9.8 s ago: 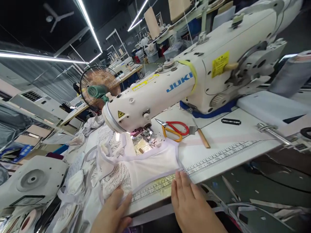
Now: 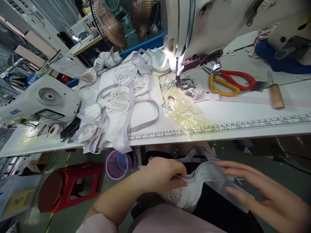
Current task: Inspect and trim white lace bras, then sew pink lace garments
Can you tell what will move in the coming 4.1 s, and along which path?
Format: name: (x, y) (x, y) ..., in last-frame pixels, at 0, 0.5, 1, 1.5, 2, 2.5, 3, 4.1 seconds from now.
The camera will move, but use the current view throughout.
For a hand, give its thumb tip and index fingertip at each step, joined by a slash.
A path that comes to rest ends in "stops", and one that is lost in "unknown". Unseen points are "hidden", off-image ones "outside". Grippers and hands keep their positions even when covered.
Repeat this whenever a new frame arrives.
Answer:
white lace bra with lavender trim: (192, 189) (183, 199) (188, 199) (190, 198) (172, 185) (170, 183) (164, 188) (165, 198)
left hand: (186, 187)/(183, 181) (177, 187)/(178, 184) (180, 189)/(181, 184) (179, 191)/(183, 187) (153, 177)/(154, 177) (151, 180)/(152, 181) (142, 193)/(144, 196) (140, 198)/(141, 204)

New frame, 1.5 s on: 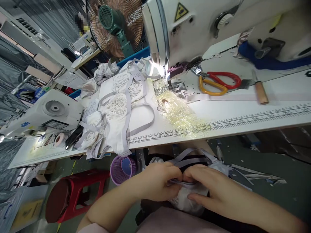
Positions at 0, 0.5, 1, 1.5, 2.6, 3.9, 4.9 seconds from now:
white lace bra with lavender trim: (189, 196) (171, 185) (170, 183) (164, 189) (164, 197) (164, 185) (174, 189)
left hand: (177, 190)/(181, 186) (152, 177)/(153, 178) (151, 181)/(152, 182) (142, 194)/(144, 196) (140, 198)/(141, 204) (142, 181)/(141, 183) (152, 189)/(154, 187)
right hand: (192, 193)/(189, 189) (197, 178)/(199, 182) (195, 167)/(192, 157) (180, 169)/(177, 161) (197, 182)/(196, 180) (207, 170)/(203, 168) unknown

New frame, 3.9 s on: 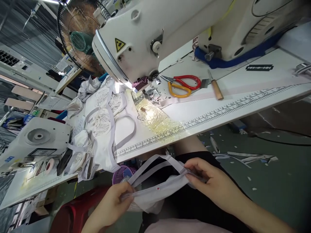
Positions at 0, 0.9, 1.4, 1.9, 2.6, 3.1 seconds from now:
white lace bra with lavender trim: (152, 196) (162, 198) (160, 200) (153, 194) (157, 187) (157, 192)
left hand: (132, 196)/(132, 199) (143, 203)/(144, 200) (146, 208)/(145, 203) (138, 196)/(137, 199) (141, 185)/(137, 184) (142, 187)/(139, 185)

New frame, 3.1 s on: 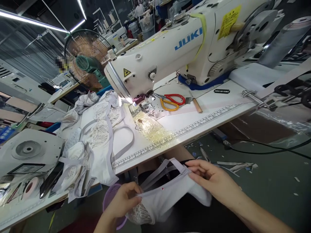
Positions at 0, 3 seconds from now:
left hand: (143, 199)/(139, 198) (142, 207)/(141, 207)
right hand: (188, 173)/(185, 165) (191, 174)/(194, 167)

